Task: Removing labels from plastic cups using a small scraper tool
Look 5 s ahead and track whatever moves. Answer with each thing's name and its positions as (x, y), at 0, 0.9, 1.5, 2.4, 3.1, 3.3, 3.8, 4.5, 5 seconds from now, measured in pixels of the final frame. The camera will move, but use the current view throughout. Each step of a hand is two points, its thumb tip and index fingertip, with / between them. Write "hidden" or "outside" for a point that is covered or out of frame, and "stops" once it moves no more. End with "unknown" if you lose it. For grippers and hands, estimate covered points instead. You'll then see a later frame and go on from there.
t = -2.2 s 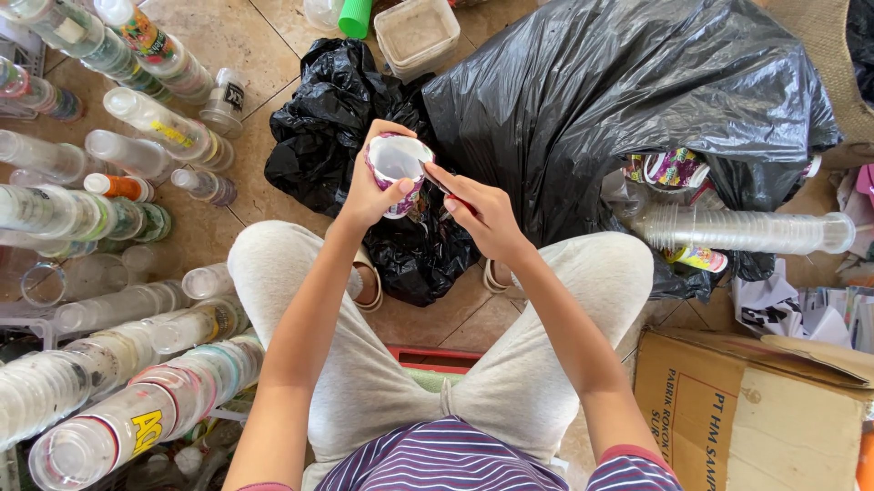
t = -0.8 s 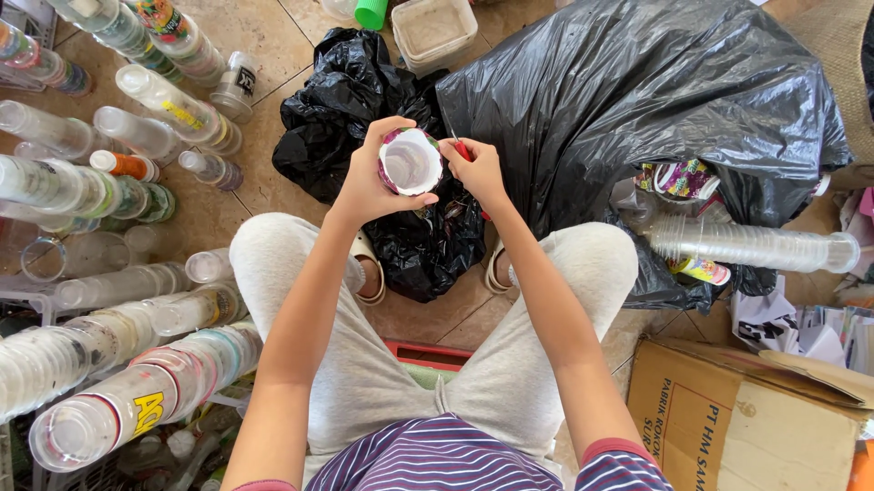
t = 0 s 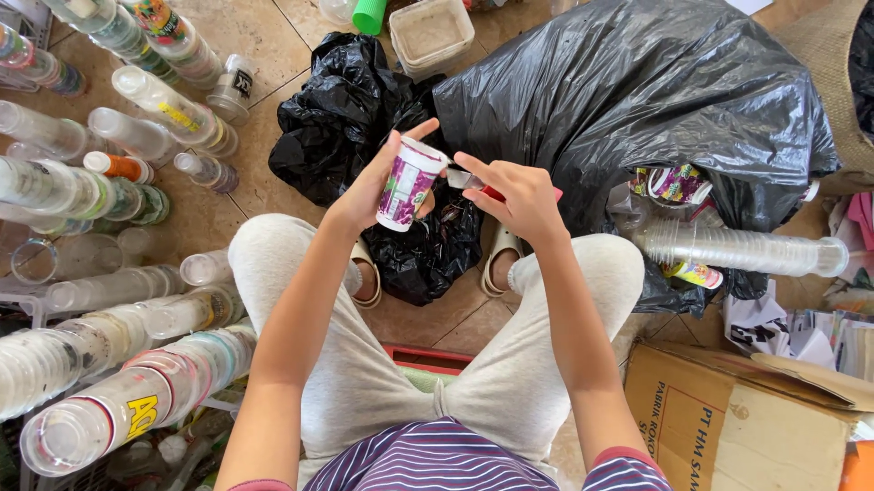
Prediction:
purple and white printed plastic cup: (408, 184) (408, 194) (405, 189) (392, 196) (401, 175) (392, 158) (415, 145) (440, 172) (445, 190)
red utility knife: (494, 192) (506, 194) (508, 189) (506, 194) (503, 178) (503, 187) (498, 172) (505, 179) (502, 165)
left hand: (385, 131)/(431, 120) (415, 144)/(445, 155) (416, 144)/(439, 175) (412, 159)/(420, 192) (400, 133)/(419, 137) (387, 116)/(399, 115) (440, 183)/(418, 100) (443, 195)/(446, 142) (447, 222)/(451, 172)
right hand: (465, 187)/(459, 152) (469, 193)/(453, 165) (466, 187)/(449, 164) (458, 195)/(442, 172) (500, 144)/(491, 117) (491, 131)/(469, 138) (474, 145)/(467, 144) (475, 157)/(477, 157) (468, 165)/(473, 161)

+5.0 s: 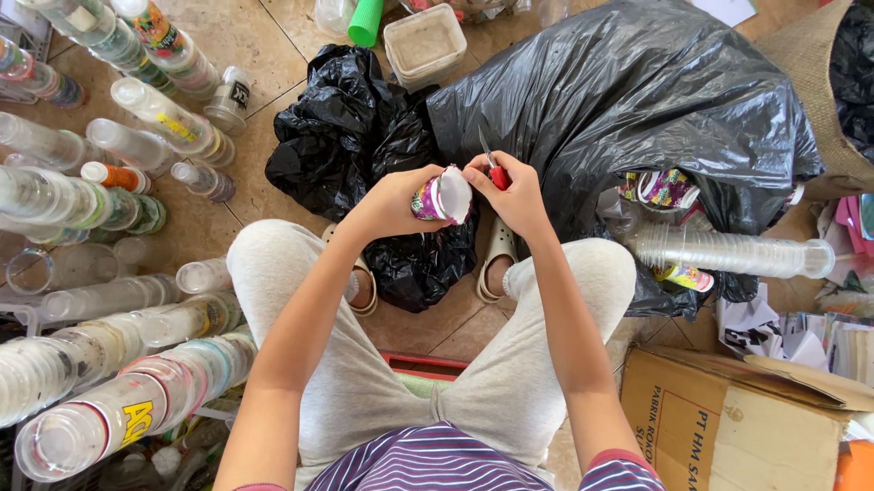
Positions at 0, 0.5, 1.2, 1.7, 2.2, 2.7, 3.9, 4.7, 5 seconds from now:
purple and white printed plastic cup: (441, 198) (435, 199) (431, 215) (430, 222) (429, 220) (443, 181) (427, 164) (437, 162) (447, 161)
red utility knife: (497, 173) (484, 205) (494, 210) (501, 206) (497, 205) (508, 178) (491, 199) (496, 190) (497, 179)
left hand: (444, 230)/(447, 180) (448, 227)/(444, 179) (436, 241)/(439, 223) (433, 245)/(440, 234) (433, 241)/(442, 230) (450, 206)/(449, 158) (445, 186)/(427, 135) (461, 185)/(439, 143) (463, 185)/(441, 138)
right hand: (464, 174)/(469, 170) (452, 205)/(441, 162) (459, 214)/(443, 180) (460, 208)/(443, 180) (461, 199)/(441, 174) (511, 156)/(498, 130) (462, 189)/(451, 157) (468, 180)/(457, 150) (480, 175)/(476, 139)

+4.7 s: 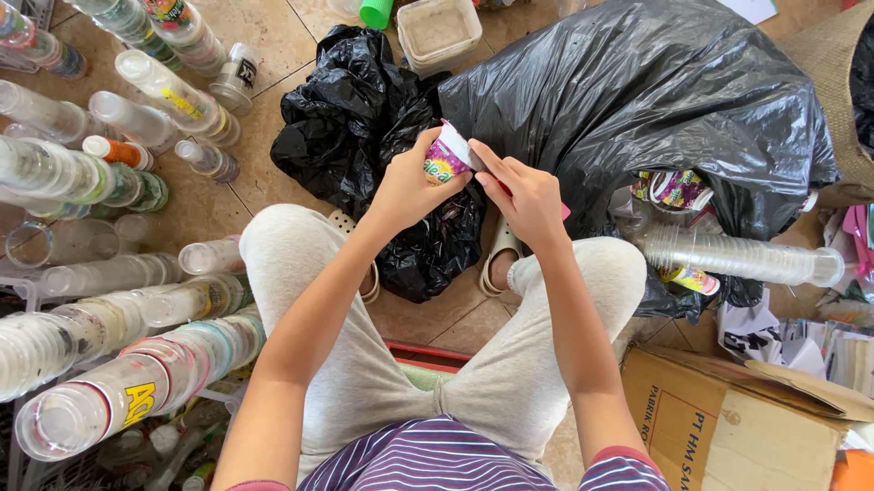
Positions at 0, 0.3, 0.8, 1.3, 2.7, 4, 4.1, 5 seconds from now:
purple and white printed plastic cup: (447, 154) (457, 154) (454, 146) (457, 152) (449, 164) (436, 175) (436, 174) (429, 182)
red utility knife: (508, 185) (508, 174) (502, 181) (508, 180) (488, 179) (488, 209) (487, 209) (489, 191)
left hand: (470, 178)/(450, 134) (473, 179)/(452, 129) (473, 173)/(448, 121) (481, 173)/(456, 130) (467, 182)/(445, 141) (446, 180)/(437, 150) (446, 180)/(434, 150) (441, 209)/(423, 156)
right hand: (479, 174)/(470, 143) (490, 169)/(488, 132) (481, 175)/(482, 135) (492, 171)/(481, 141) (471, 179)/(462, 152) (472, 207)/(469, 174) (473, 205)/(469, 172) (482, 179)/(495, 134)

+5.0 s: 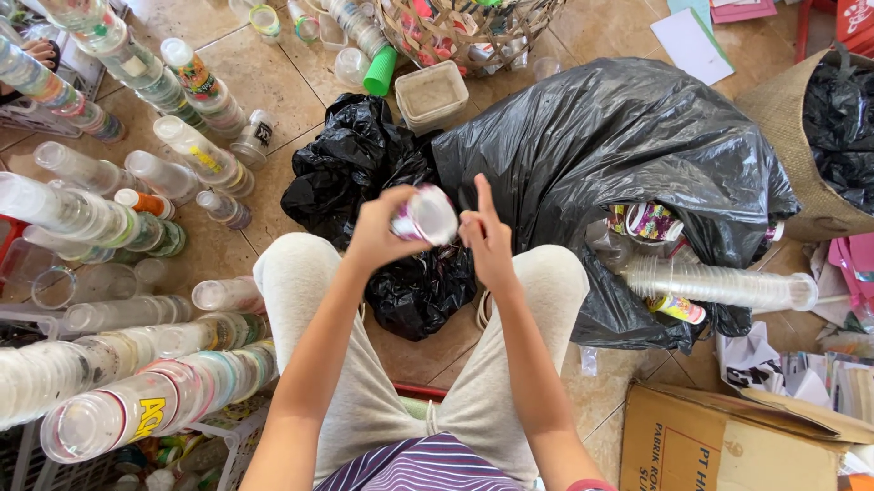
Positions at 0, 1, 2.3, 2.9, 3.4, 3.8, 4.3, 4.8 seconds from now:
purple and white printed plastic cup: (423, 218) (416, 205) (412, 194) (417, 200) (416, 218) (414, 207) (417, 219) (426, 234)
red utility knife: (477, 225) (466, 241) (461, 232) (471, 224) (496, 224) (468, 208) (482, 237) (497, 241)
left hand: (435, 242)/(417, 195) (433, 229)/(409, 178) (428, 210)/(398, 168) (436, 216)/(408, 172) (432, 241)/(412, 188) (429, 232)/(408, 180) (426, 238)/(424, 191) (434, 261)/(439, 216)
right hand: (470, 214)/(480, 175) (450, 244)/(450, 217) (458, 225)/(462, 184) (472, 216)/(484, 174) (473, 203)/(472, 208) (442, 200)/(445, 202) (468, 209)/(476, 245) (475, 216)/(489, 252)

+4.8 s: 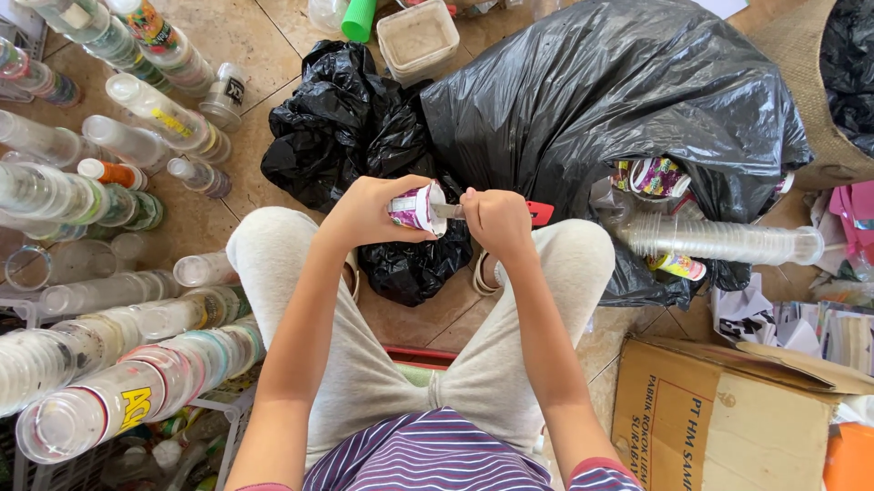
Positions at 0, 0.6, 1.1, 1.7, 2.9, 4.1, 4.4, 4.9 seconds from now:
purple and white printed plastic cup: (417, 209) (413, 207) (414, 200) (416, 193) (414, 183) (425, 176) (419, 181) (420, 184)
red utility knife: (494, 213) (487, 219) (478, 204) (469, 192) (483, 172) (493, 201) (493, 203) (497, 206)
left hand: (426, 237)/(430, 189) (422, 241)/(428, 188) (424, 230)/(423, 171) (429, 221)/(428, 167) (414, 211)/(401, 175) (434, 188)/(430, 147) (424, 192)/(423, 154) (425, 195)/(418, 163)
right hand: (470, 186)/(485, 224) (467, 198)/(487, 232) (451, 197)/(457, 209) (454, 176)/(452, 199) (463, 162)/(462, 175) (464, 184)/(456, 160) (461, 191)/(452, 167) (464, 193)/(454, 171)

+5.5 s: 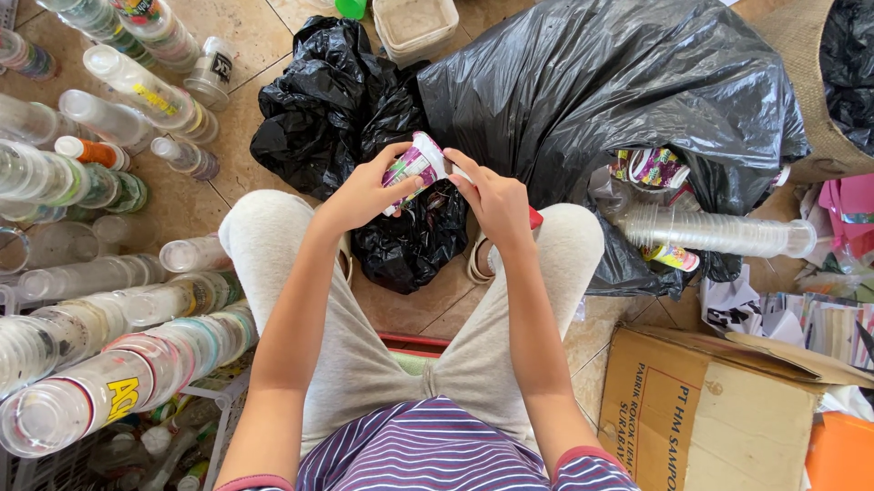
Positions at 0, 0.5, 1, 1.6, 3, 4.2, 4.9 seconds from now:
purple and white printed plastic cup: (411, 172) (398, 181) (379, 198) (394, 214) (421, 169) (417, 164) (428, 167)
red utility knife: (492, 195) (486, 197) (476, 202) (486, 188) (476, 200) (474, 200) (476, 178)
left hand: (414, 186)/(412, 153) (398, 195)/(402, 169) (382, 209)/(385, 199) (394, 231)/(396, 204) (457, 187)/(423, 143) (454, 185)/(427, 160) (453, 183)/(426, 150)
right hand: (453, 179)/(446, 151) (442, 186)/(433, 163) (426, 196)/(415, 176) (458, 178)/(463, 148) (460, 180)/(460, 157) (487, 176)/(471, 144) (495, 162)/(476, 137)

